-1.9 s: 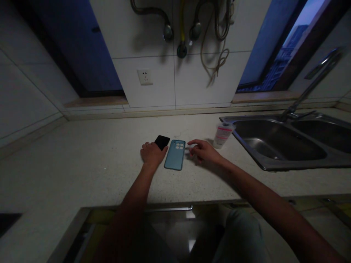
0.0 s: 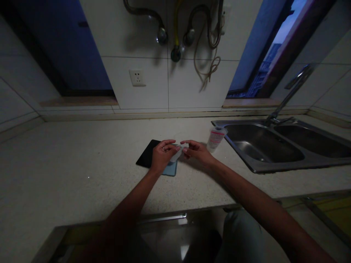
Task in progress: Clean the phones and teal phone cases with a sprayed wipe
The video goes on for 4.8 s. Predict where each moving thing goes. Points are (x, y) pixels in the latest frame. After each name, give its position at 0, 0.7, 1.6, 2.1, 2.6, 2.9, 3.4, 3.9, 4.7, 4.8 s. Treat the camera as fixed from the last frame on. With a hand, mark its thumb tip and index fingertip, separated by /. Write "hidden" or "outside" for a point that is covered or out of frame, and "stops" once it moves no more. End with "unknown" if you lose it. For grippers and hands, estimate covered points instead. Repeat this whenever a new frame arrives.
gray-white cleaning wipe: (177, 153) (179, 154) (178, 157) (182, 154) (187, 149) (185, 151) (174, 151) (175, 150) (181, 159) (180, 160)
white and pink cleaner tube: (216, 139) (216, 139) (216, 139) (216, 139) (216, 139) (216, 139) (216, 139) (216, 137) (195, 142) (194, 143)
left hand: (180, 148)/(175, 142) (179, 148)/(176, 142) (180, 148)/(177, 145) (180, 147)/(178, 146) (181, 148)/(177, 143) (189, 161)/(187, 154) (171, 141)/(172, 143) (170, 144)/(172, 142) (186, 149)/(183, 149) (188, 151)/(184, 149)
right hand: (183, 150)/(181, 145) (185, 149)/(186, 148) (183, 152)/(183, 148) (187, 144)/(185, 142) (191, 140)/(191, 139) (195, 140)/(194, 140) (194, 140)/(194, 137) (212, 129)/(217, 124) (201, 135)/(198, 137) (199, 136)/(196, 138)

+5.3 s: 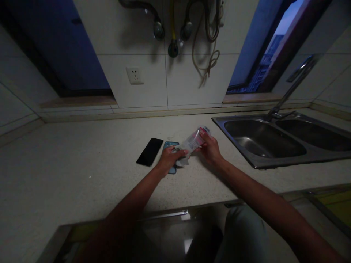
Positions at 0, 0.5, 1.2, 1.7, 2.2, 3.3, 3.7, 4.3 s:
gray-white cleaning wipe: (182, 160) (182, 159) (182, 161) (182, 159) (182, 157) (179, 155) (175, 151) (179, 152)
white and pink cleaner tube: (193, 142) (193, 142) (196, 141) (192, 142) (193, 143) (196, 144) (190, 156) (201, 140)
right hand: (199, 132)/(197, 135) (198, 133)/(196, 136) (200, 132)/(198, 135) (197, 133)/(195, 137) (199, 132)/(197, 137) (193, 149)/(198, 136) (186, 164)/(184, 151) (194, 141)/(197, 135)

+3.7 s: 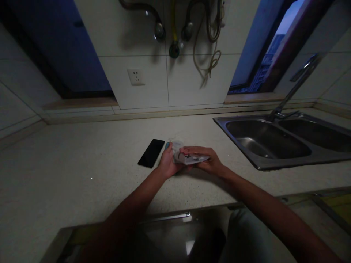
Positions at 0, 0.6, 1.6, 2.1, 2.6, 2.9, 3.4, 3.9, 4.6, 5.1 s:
gray-white cleaning wipe: (177, 152) (181, 154) (172, 156) (176, 161) (175, 162) (170, 150) (171, 147) (182, 151) (184, 153) (192, 150)
white and pink cleaner tube: (192, 158) (204, 141) (201, 140) (202, 140) (202, 141) (218, 130) (224, 133) stops
left hand: (173, 142)/(184, 145) (173, 142)/(183, 144) (177, 142)/(177, 148) (186, 147)/(185, 153) (188, 146)/(186, 153) (166, 135)/(177, 138) (170, 151)/(173, 134) (181, 161)/(181, 139) (180, 158)/(183, 137) (170, 151)/(169, 146)
right hand: (189, 166)/(187, 153) (197, 142)/(200, 137) (209, 128)/(207, 130) (198, 139)/(200, 134) (196, 143)/(199, 136) (211, 129)/(215, 125) (219, 126)/(229, 121) (182, 156)/(182, 141) (189, 146)/(190, 149) (193, 141)/(196, 143)

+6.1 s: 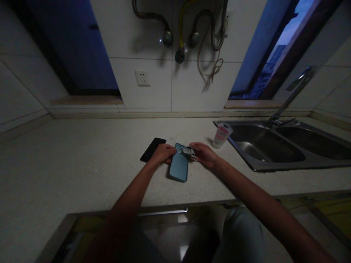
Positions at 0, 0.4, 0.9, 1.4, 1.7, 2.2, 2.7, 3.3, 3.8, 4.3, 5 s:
teal phone case: (179, 163) (179, 160) (179, 156) (181, 158) (179, 158) (174, 155) stops
gray-white cleaning wipe: (189, 152) (188, 150) (189, 153) (188, 141) (180, 141) (175, 166) (175, 148) (177, 169) (180, 151) (179, 148) (177, 144)
right hand: (189, 145)/(190, 146) (191, 145)/(190, 142) (189, 149)/(187, 147) (190, 136)/(191, 138) (182, 140)/(178, 135) (175, 185)/(169, 168) (170, 165)/(172, 146) (179, 190)/(175, 172) (177, 169)/(180, 149) (178, 152)/(168, 146) (179, 143)/(174, 140)

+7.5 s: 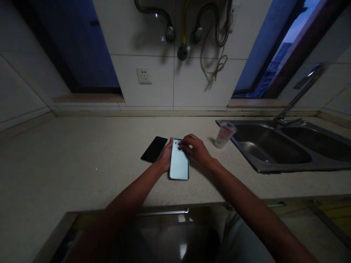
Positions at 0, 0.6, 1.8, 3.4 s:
gray-white cleaning wipe: (182, 147) (181, 150) (178, 154) hidden
left hand: (173, 138)/(181, 145) (174, 139)/(184, 143) (175, 138)/(186, 143) (167, 131)/(174, 139)
right hand: (182, 145)/(180, 145) (180, 150)/(176, 151) (178, 155)/(175, 155) unknown

